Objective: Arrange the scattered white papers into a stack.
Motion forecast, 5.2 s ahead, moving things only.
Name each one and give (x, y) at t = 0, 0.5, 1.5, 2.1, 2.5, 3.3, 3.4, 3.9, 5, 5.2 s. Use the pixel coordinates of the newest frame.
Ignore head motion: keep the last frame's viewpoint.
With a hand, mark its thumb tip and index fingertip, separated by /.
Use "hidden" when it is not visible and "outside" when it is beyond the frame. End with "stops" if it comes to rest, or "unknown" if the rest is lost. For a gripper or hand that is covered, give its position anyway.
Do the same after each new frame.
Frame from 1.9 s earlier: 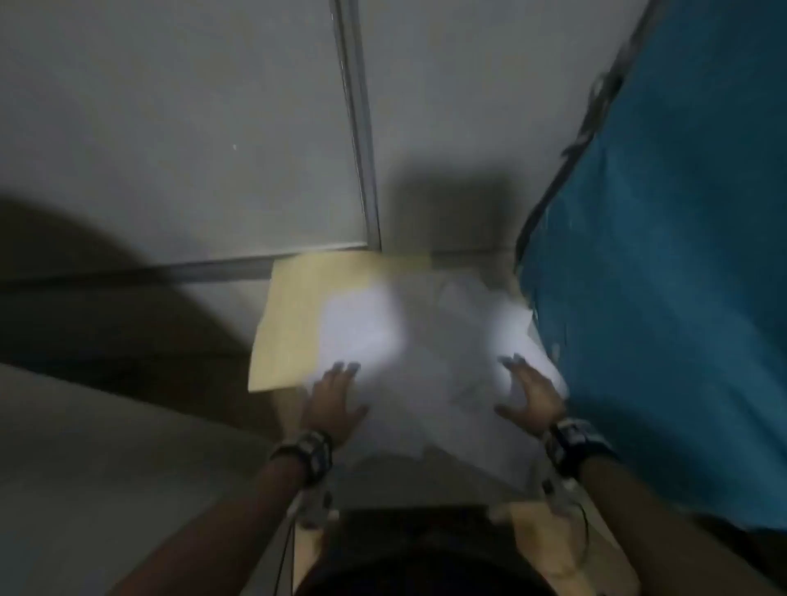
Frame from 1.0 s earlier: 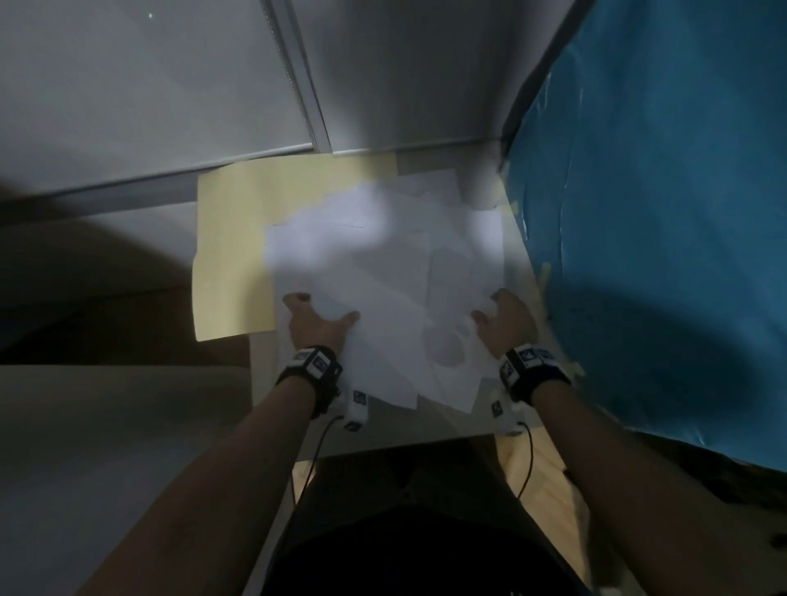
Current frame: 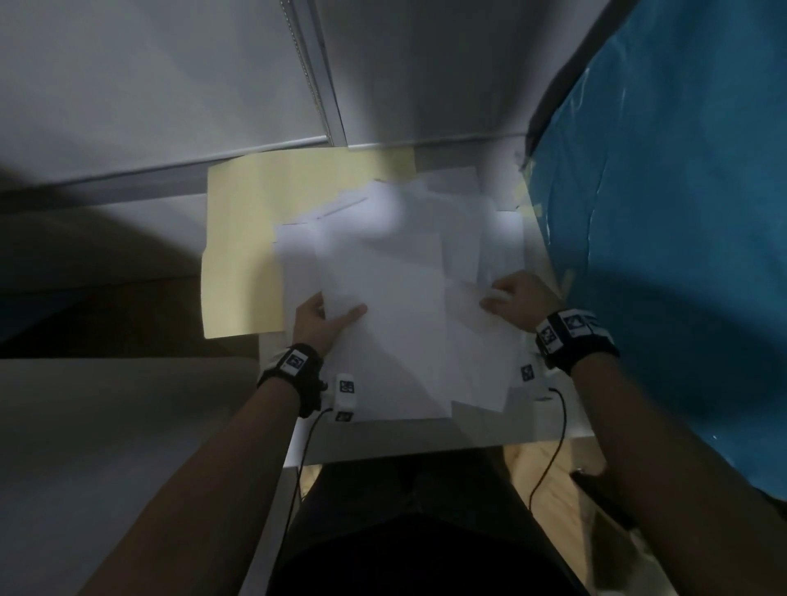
white papers: (403, 304) (397, 296) (391, 314) (389, 310) (391, 307) (392, 302) (395, 301) (405, 208) (400, 305) (403, 297)
left hand: (363, 309)/(347, 299) (352, 301)/(338, 299) (381, 305)/(346, 304) (370, 315)/(348, 295) (369, 309)/(346, 302) (361, 263)/(354, 264) (384, 289)/(360, 270) (383, 252)/(346, 227) (376, 323)/(354, 311) (369, 318)/(349, 309)
right hand: (486, 304)/(494, 311) (601, 165)/(599, 177) (432, 300)/(446, 291) (467, 253)/(495, 224) (461, 246)/(465, 241) (419, 276)/(443, 255) (420, 278)/(450, 250) (435, 229)/(447, 216) (465, 281)/(492, 274) (505, 260)/(511, 240)

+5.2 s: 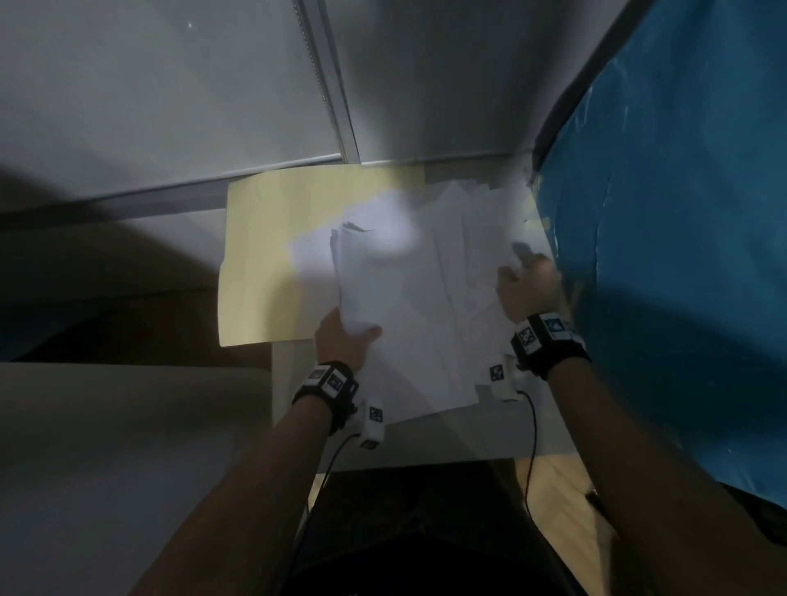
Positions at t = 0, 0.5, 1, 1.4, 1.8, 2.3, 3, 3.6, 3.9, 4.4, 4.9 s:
white papers: (412, 307) (412, 301) (426, 278) (410, 304) (405, 312) (428, 256) (444, 268) (443, 298) (440, 300) (416, 259) (419, 297)
left hand: (378, 328)/(359, 319) (382, 333)/(359, 305) (377, 327)/(353, 284) (386, 316)/(350, 305) (385, 313)/(364, 307) (408, 292)/(379, 262) (392, 288)/(379, 274) (370, 322)/(337, 311) (375, 319)/(356, 313) (359, 301)/(351, 291) (404, 324)/(377, 293)
right hand: (513, 271)/(518, 251) (538, 233)/(535, 234) (509, 188)/(508, 184) (454, 265)/(466, 262) (458, 292)/(482, 274) (454, 279)/(464, 274) (463, 277)/(479, 268) (497, 315)/(512, 302) (491, 312)/(503, 303) (474, 295)/(484, 285) (466, 265)/(456, 278)

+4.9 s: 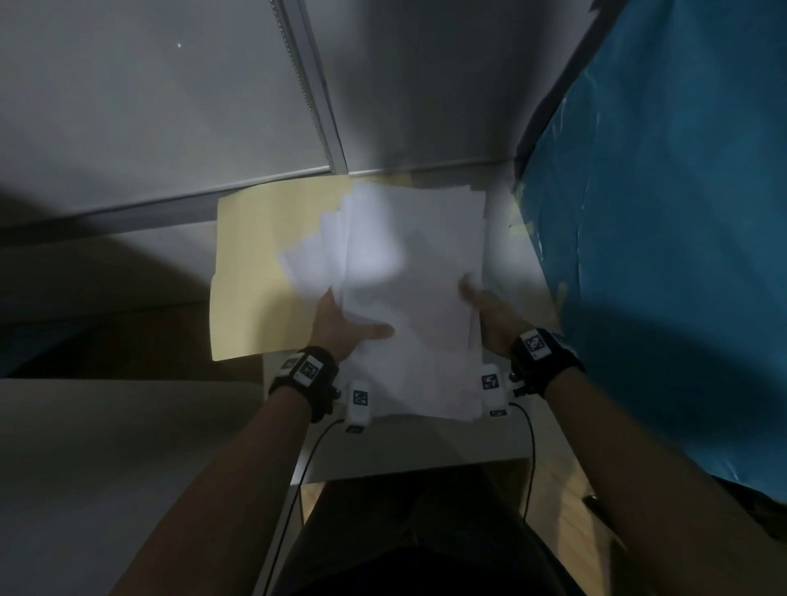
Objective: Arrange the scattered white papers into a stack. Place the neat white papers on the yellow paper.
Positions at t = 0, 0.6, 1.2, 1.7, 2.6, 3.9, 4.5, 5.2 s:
white papers: (408, 301) (394, 271) (385, 315) (408, 308) (397, 322) (410, 267) (399, 312) (420, 271)
left hand: (394, 328)/(367, 299) (367, 298)/(339, 284) (357, 340)/(337, 342) (368, 352)/(340, 331) (374, 332)/(324, 310) (386, 273)/(348, 244) (371, 317)/(354, 318) (379, 321)/(368, 294)
right hand: (452, 269)/(444, 282) (418, 327)/(427, 281) (431, 316)/(452, 301) (506, 267)/(510, 254) (434, 337)/(460, 307) (427, 274)/(448, 233) (418, 310)/(444, 297) (451, 305)/(458, 270)

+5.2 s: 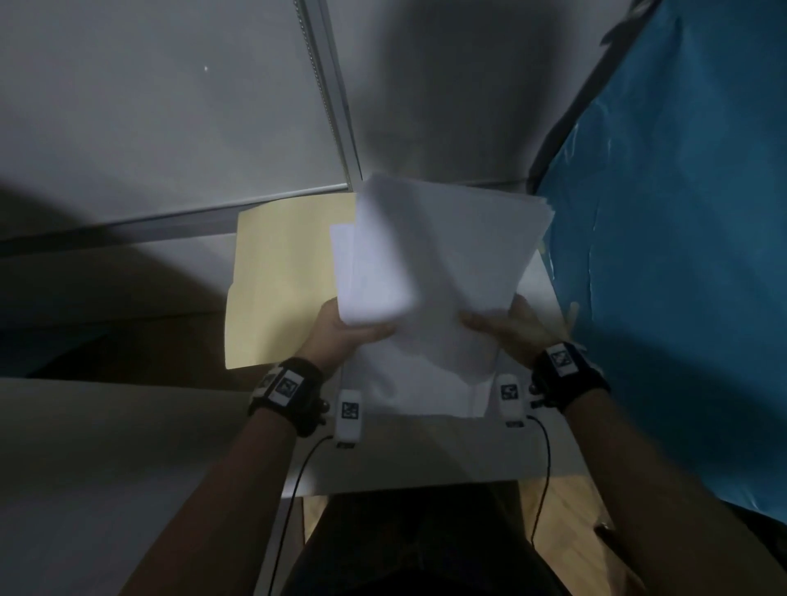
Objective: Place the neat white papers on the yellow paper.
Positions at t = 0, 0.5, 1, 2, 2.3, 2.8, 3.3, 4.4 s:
white papers: (433, 285) (418, 273) (432, 325) (431, 297) (436, 312) (427, 261) (429, 266) (464, 284)
yellow paper folder: (288, 278) (288, 278) (288, 278) (288, 278) (288, 278) (288, 278) (288, 278) (331, 314)
left hand: (391, 333)/(381, 307) (396, 314)/(374, 299) (398, 295)/(371, 298) (354, 293)/(286, 257) (411, 311)/(385, 297) (400, 287)/(373, 272) (405, 316)/(384, 303) (362, 365)/(333, 295)
right hand: (462, 320)/(470, 286) (438, 305)/(448, 300) (475, 316)/(479, 315) (489, 287)/(495, 278) (468, 291)/(473, 276) (448, 278)/(465, 257) (440, 306)/(454, 294) (484, 309)/(493, 291)

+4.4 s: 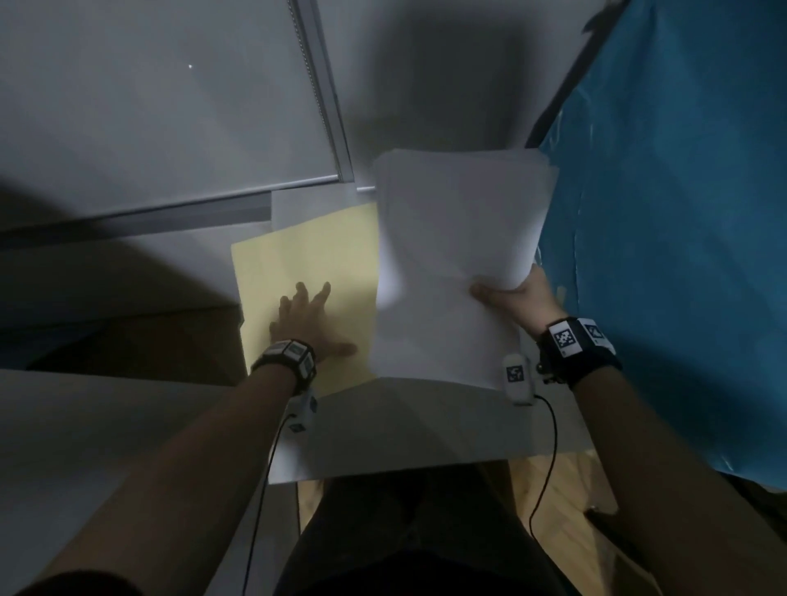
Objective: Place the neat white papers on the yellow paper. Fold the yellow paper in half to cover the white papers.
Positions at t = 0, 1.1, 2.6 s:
white papers: (455, 268) (459, 331) (464, 271)
yellow paper folder: (326, 295) (382, 337) (408, 312)
left hand: (356, 352)/(326, 284) (347, 361)/(271, 343) (378, 350)/(367, 324)
right hand: (474, 292)/(483, 274) (495, 318)/(525, 319) (458, 330)/(465, 312)

